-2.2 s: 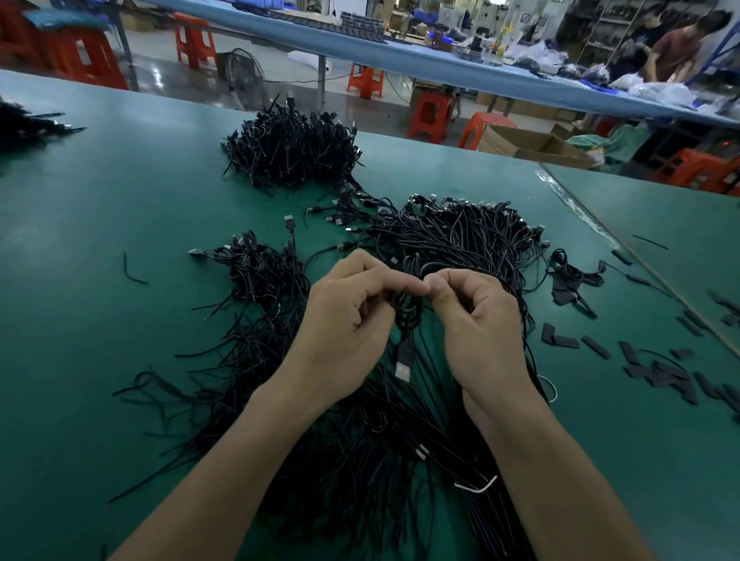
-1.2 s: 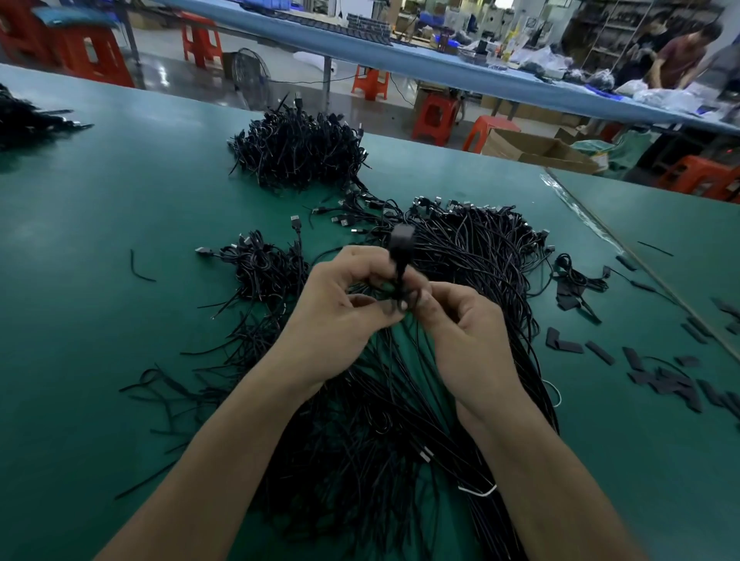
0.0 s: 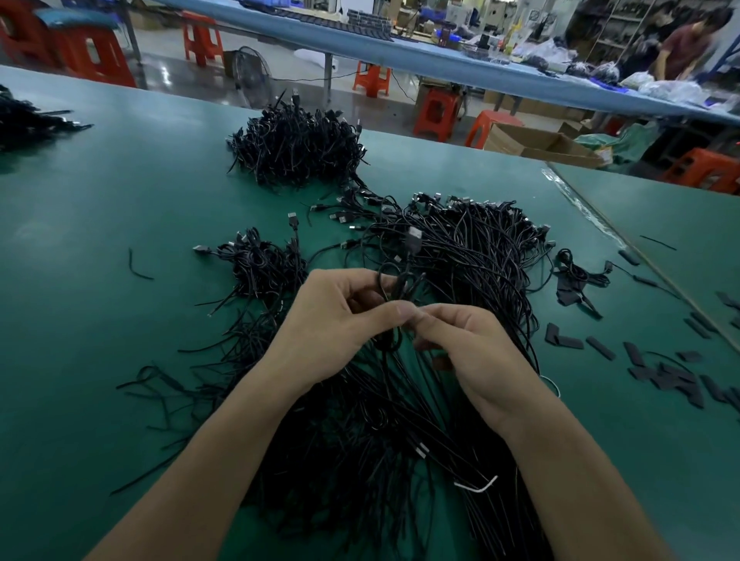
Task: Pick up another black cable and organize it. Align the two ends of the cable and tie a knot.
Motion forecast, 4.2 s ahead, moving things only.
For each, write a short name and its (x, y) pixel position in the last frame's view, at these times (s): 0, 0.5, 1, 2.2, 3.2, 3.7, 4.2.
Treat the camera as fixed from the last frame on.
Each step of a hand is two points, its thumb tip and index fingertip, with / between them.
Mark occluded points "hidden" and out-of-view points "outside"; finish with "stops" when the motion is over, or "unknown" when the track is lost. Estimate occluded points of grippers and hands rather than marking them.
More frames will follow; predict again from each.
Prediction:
black USB cable: (393, 303) (299, 200) hidden hidden hidden hidden hidden
black USB cable: hidden hidden hidden (404, 312) (437, 278) (423, 306) (420, 321)
left hand: (415, 303)/(412, 297) (295, 208)/(292, 172) (312, 242)/(318, 232) (412, 248)/(414, 274) (351, 229)/(363, 266) (425, 318)/(404, 311) (420, 277)/(446, 338)
right hand: (408, 307)/(398, 327) (431, 367)/(432, 353) (432, 367)/(430, 351) (440, 323)/(477, 378) (531, 299)/(545, 341) (443, 303)/(432, 338) (415, 300)/(406, 341)

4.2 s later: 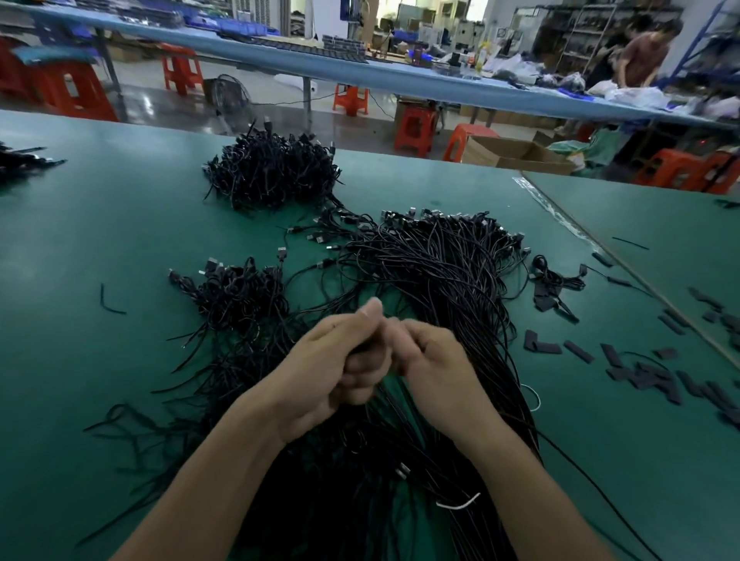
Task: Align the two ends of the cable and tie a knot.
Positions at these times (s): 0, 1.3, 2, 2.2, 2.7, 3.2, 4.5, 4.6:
black USB cable: (386, 341) (333, 334) (324, 329) (331, 339) (373, 348) (371, 371) (345, 319) (347, 319)
left hand: (381, 299)/(411, 357) (328, 274)/(359, 267) (322, 256)/(350, 294) (332, 268)/(371, 290) (380, 300)/(349, 373) (379, 296)/(356, 369) (339, 275)/(317, 337) (344, 276)/(321, 337)
right hand: (384, 319)/(376, 361) (348, 355)/(365, 390) (352, 344)/(352, 379) (339, 363)/(351, 393) (372, 316)/(377, 328) (379, 329)/(387, 333) (330, 422)/(320, 390) (314, 437)/(307, 403)

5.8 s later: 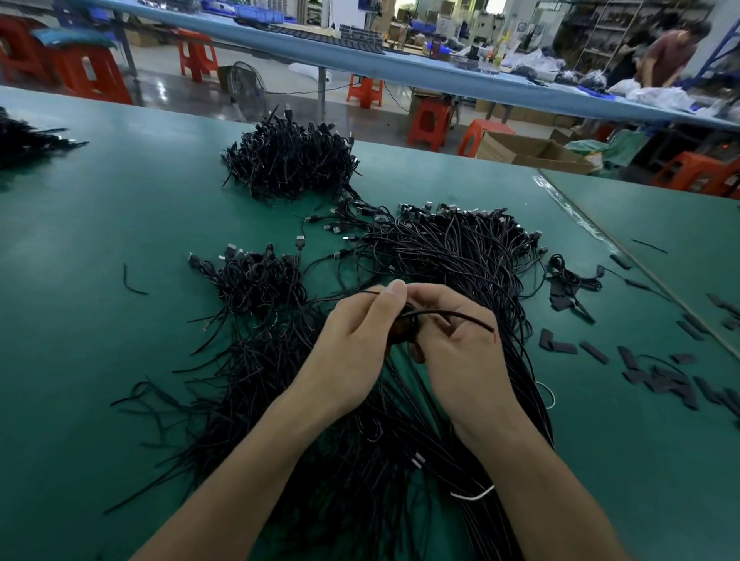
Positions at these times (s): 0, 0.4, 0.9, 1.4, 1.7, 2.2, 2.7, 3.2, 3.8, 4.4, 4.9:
black USB cable: (402, 324) (386, 309) (382, 308) (375, 352) (374, 347) (386, 368) (381, 353) (415, 295) (407, 320) (401, 291) (443, 283)
black twist tie: (376, 294) (347, 289) (345, 288) (373, 340) (380, 334) (388, 343) (398, 325) (416, 304) (414, 317) (413, 297) (447, 288)
left hand: (405, 280)/(428, 325) (368, 260)/(417, 285) (369, 264)/(365, 334) (388, 319)/(377, 366) (404, 289)/(395, 371) (416, 394)/(385, 390) (406, 342)/(403, 341) (404, 313)/(409, 294) (388, 312)/(416, 301) (411, 308)/(412, 258) (459, 371)/(449, 305)
right hand: (410, 315)/(385, 302) (377, 322)/(378, 322) (387, 333)/(380, 338) (380, 337)/(377, 340) (386, 325)/(391, 341) (381, 353)/(381, 344) (403, 314)/(401, 323) (421, 299)/(409, 315) (414, 308)/(397, 324) (420, 293)/(409, 314) (449, 279)/(440, 292)

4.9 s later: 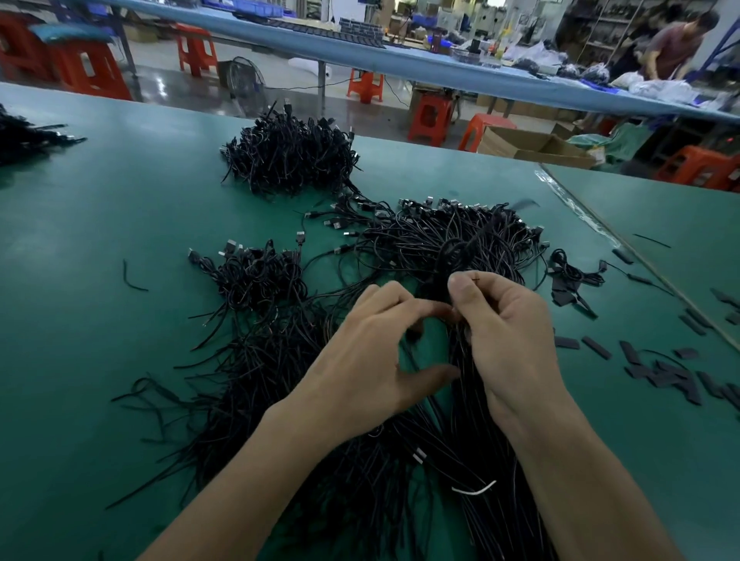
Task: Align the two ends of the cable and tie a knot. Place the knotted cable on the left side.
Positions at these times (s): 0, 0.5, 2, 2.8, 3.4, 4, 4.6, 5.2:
black USB cable: (445, 278) (391, 301) (403, 314) (287, 240) hidden hidden hidden hidden
black USB cable: hidden hidden hidden hidden hidden (455, 336) (418, 319) (451, 329)
black twist tie: (449, 283) (396, 301) (411, 311) hidden hidden hidden hidden hidden
left hand: (461, 367)/(451, 300) (377, 266)/(430, 269) (411, 297)/(423, 278) (290, 253)/(282, 212) (285, 269)/(270, 250) (337, 280)/(335, 248) (433, 284)/(433, 285) (464, 288)/(453, 334)
right hand: (451, 274)/(442, 287) (397, 303)/(383, 313) (410, 309)/(401, 328) (423, 376)/(426, 355) (464, 365)/(469, 356) (460, 348)/(443, 357) (415, 339)/(453, 381) (460, 316)/(478, 379)

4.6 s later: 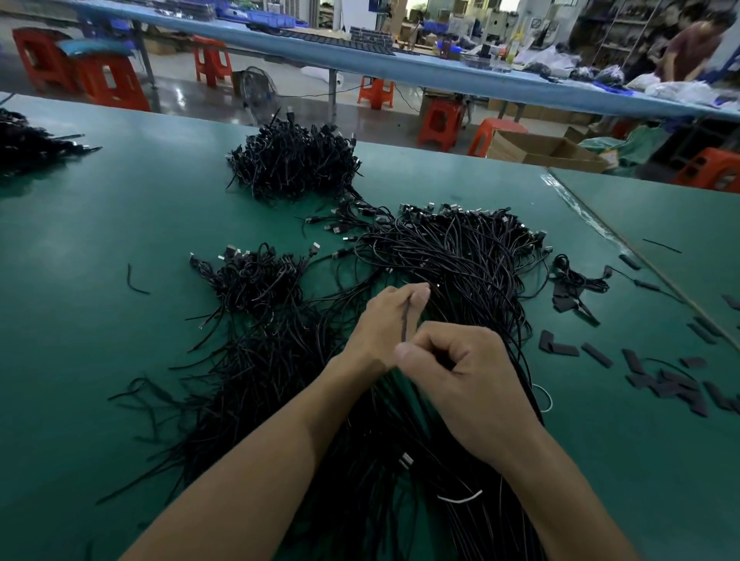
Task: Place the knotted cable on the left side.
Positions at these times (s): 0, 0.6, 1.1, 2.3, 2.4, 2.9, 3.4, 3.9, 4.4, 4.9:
black USB cable: (405, 324) (436, 334) (447, 367) (412, 348) (410, 345) (406, 339) (411, 330) (434, 323) (416, 338) (397, 343)
left hand: (424, 289)/(427, 290) (448, 293)/(438, 339) (478, 399)/(456, 396) (408, 311)/(412, 309) (399, 302)/(408, 306) (386, 289)/(399, 293) (340, 342)/(381, 326) (416, 319)/(418, 298) (411, 336)/(402, 328) (404, 323)/(398, 309)
right hand: (395, 343)/(428, 386) (447, 321)/(464, 384) (428, 336)/(426, 357) (463, 341)/(463, 370) (461, 341)/(461, 368) (435, 313)/(424, 348) (457, 337)/(449, 368) (471, 329)/(454, 338) (425, 362)/(439, 374) (435, 356)/(439, 341)

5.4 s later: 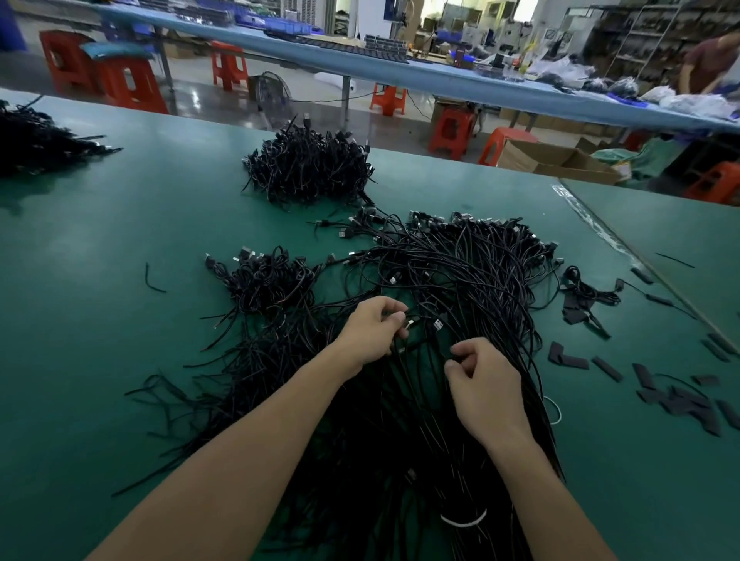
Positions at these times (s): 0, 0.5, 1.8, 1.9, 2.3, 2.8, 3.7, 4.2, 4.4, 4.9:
black USB cable: (402, 341) (385, 351) (430, 352) (433, 354) (427, 343) (418, 350) (448, 281) (367, 344) (366, 341) (368, 335)
left hand: (399, 311)/(406, 309) (394, 314)/(387, 330) (427, 343)/(405, 366) (429, 345)/(405, 370) (425, 347)/(403, 340) (418, 324)/(404, 317) (406, 317)/(371, 321) (347, 221)/(364, 253) (344, 246)/(381, 245) (326, 240)/(365, 230)
right hand: (450, 355)/(449, 348) (377, 350)/(393, 391) (432, 350)/(427, 355) (434, 348)/(436, 352) (442, 342)/(429, 353) (435, 349)/(444, 377) (530, 280)/(518, 288) (393, 342)/(395, 354) (379, 358)/(368, 372) (413, 350)/(405, 368)

